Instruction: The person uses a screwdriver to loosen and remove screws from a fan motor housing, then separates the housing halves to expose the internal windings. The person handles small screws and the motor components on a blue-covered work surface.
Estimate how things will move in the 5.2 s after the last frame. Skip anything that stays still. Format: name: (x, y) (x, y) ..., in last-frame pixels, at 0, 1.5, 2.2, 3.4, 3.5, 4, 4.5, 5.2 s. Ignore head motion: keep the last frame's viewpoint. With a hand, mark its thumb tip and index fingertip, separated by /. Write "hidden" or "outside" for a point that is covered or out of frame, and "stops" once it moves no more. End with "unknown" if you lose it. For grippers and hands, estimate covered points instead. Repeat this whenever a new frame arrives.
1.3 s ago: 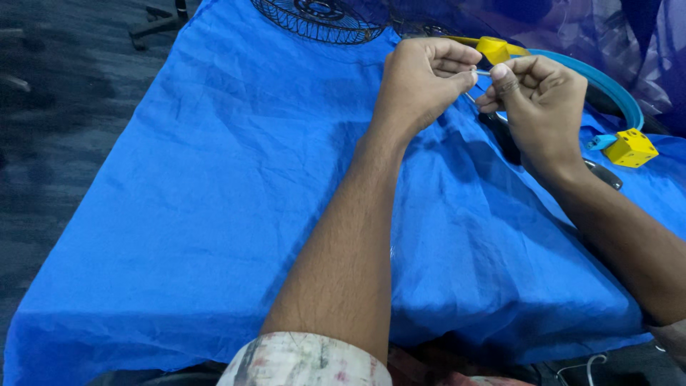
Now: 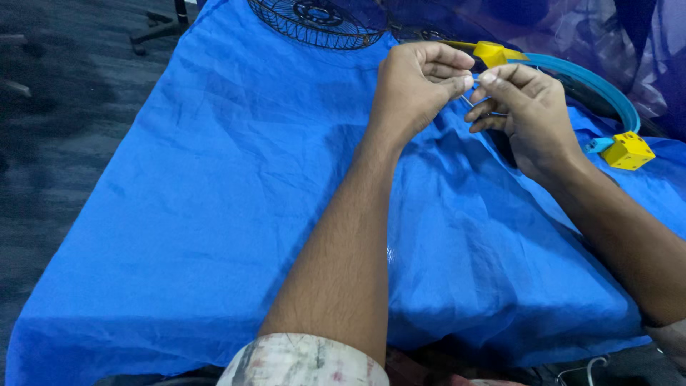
small metal screw with nut: (477, 78) (476, 85) (477, 84) (486, 82) (486, 87) (492, 87) (497, 89) (497, 91)
left hand: (469, 82)/(466, 61) (466, 76)/(463, 63) (470, 85)/(470, 65) (477, 79)/(476, 83) (477, 84)/(475, 74) (491, 86)/(487, 72) (498, 91)/(491, 76) (489, 92)/(485, 91)
right hand: (495, 77)/(483, 89) (483, 93)/(484, 80) (485, 80)/(481, 98) (499, 70)/(495, 92) (498, 75)/(494, 94) (504, 76)/(499, 97) (515, 74)/(504, 94) (513, 75)/(500, 99)

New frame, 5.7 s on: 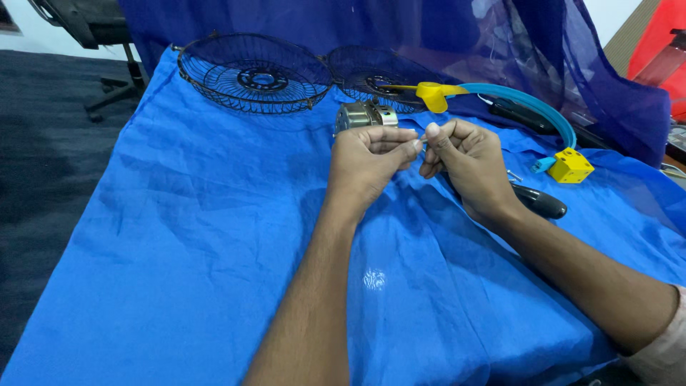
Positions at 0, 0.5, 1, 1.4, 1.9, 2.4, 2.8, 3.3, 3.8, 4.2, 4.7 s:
small metal screw with nut: (422, 139) (423, 138) (423, 138) (419, 139) (415, 135) (412, 136) (447, 138) hidden hidden hidden (454, 162)
metal fan motor: (366, 118) (366, 118) (366, 118) (366, 118) (366, 118) (366, 118) (366, 118) (365, 115) (371, 122) (351, 126) (351, 126)
black-handled screwdriver: (445, 177) (445, 177) (445, 177) (445, 177) (445, 177) (445, 177) (445, 177) (445, 177) (432, 163) (438, 140) (444, 146)
left hand: (419, 141)/(415, 136) (418, 148)/(418, 131) (410, 138)/(411, 136) (406, 136)/(409, 136) (411, 139)/(407, 128) (405, 137)/(402, 114) (377, 119)/(355, 118) (404, 118)/(333, 110) (389, 142)/(366, 98) (368, 144)/(339, 99) (363, 144)/(340, 97)
right hand: (433, 128)/(427, 148) (434, 127)/(429, 146) (433, 126)/(426, 146) (431, 125)/(422, 146) (423, 127)/(418, 150) (424, 122)/(416, 139) (449, 129)/(455, 137) (437, 154)/(451, 158) (436, 162)/(447, 167) (453, 124)/(445, 138) (460, 129)/(451, 138)

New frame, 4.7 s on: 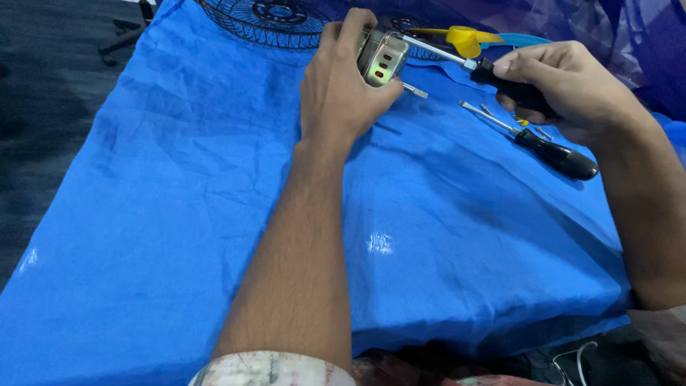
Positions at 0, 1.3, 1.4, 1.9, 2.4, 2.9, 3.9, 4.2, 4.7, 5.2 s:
black-handled screwdriver: (485, 72) (475, 69) (474, 74) (473, 82) (482, 77) (483, 68) (487, 74) (481, 78) (480, 76) (481, 64)
left hand: (391, 82)/(370, 24) (397, 73)/(368, 25) (399, 71)/(372, 24) (402, 77)/(377, 29) (404, 77)/(381, 28) (404, 79)/(380, 29) (406, 87)/(383, 32) (408, 84)/(382, 27) (403, 86)/(379, 28) (403, 82)/(376, 28)
right hand: (501, 69)/(489, 81) (485, 77)/(479, 85) (491, 74)/(479, 90) (484, 87)/(477, 91) (502, 75)/(495, 90) (503, 64)/(500, 66) (510, 78)/(498, 72) (506, 76)/(474, 99) (504, 68)/(481, 84) (517, 63)/(481, 94)

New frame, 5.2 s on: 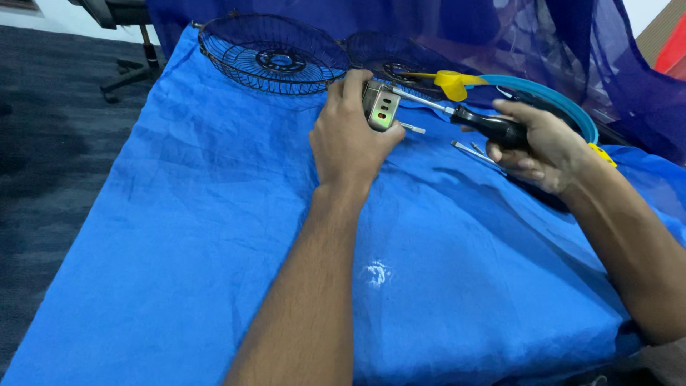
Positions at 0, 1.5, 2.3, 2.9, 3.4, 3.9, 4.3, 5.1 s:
metal fan motor: (379, 105) (379, 102) (375, 120) (376, 118) (374, 114) (378, 116) stops
left hand: (393, 123)/(366, 76) (393, 121)/(361, 75) (368, 84)/(365, 83) (368, 85)/(369, 81) (362, 80)/(360, 79) (367, 79)/(370, 80) (361, 73)/(364, 74) (367, 76)/(367, 76)
right hand: (496, 106)/(466, 132) (498, 106)/(478, 107) (492, 115)/(491, 121) (490, 116)/(481, 114) (502, 105)/(488, 109) (508, 105)/(496, 101) (500, 97)/(490, 120) (507, 112)/(499, 103)

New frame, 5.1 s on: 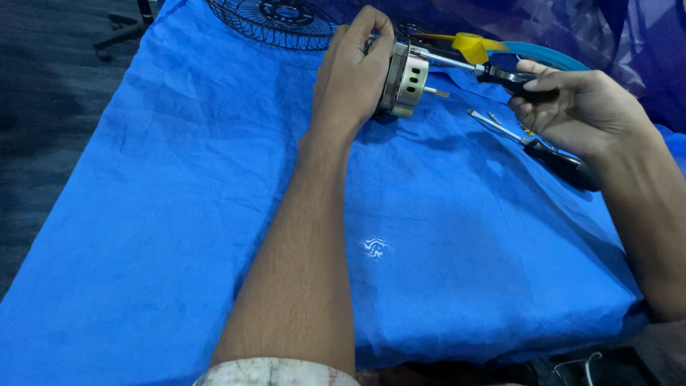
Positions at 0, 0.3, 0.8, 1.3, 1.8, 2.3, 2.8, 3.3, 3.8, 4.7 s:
left hand: (388, 36)/(387, 36) (391, 27)/(388, 32) (385, 34)/(383, 35) (383, 34)/(380, 37) (380, 34)/(372, 35) (376, 30)/(378, 31) (378, 32)/(377, 34) (373, 30)/(380, 33) (376, 32)/(377, 33) (377, 40)/(375, 43)
right hand: (534, 83)/(526, 73) (519, 74)/(506, 114) (545, 51)/(523, 71) (526, 75)/(520, 72) (529, 71)/(525, 63) (539, 49)/(517, 76) (536, 52)/(507, 74) (525, 73)/(513, 78) (534, 53)/(509, 76) (533, 78)/(522, 79)

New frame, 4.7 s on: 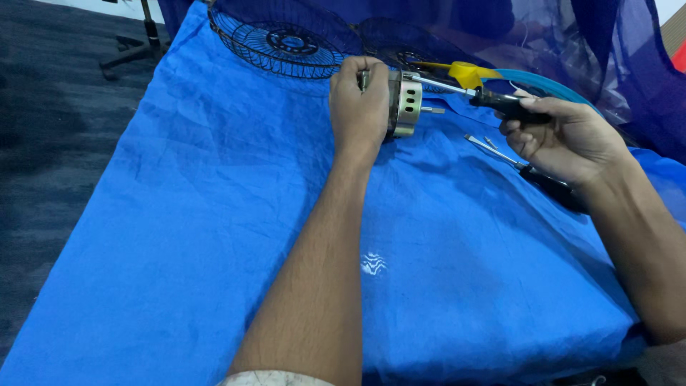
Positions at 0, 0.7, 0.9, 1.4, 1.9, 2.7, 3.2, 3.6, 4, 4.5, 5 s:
black-handled screwdriver: (483, 98) (482, 102) (485, 105) (486, 104) (485, 92) (484, 97) (484, 95) (486, 90) (486, 88) (489, 86) (493, 87)
right hand: (531, 101)/(520, 102) (547, 81)/(521, 93) (529, 90)/(511, 118) (545, 81)/(523, 96) (531, 108)/(526, 97) (535, 84)/(521, 101) (520, 80)/(508, 97) (537, 73)/(514, 89) (534, 78)/(523, 94) (539, 85)/(527, 80) (543, 89)/(537, 78)

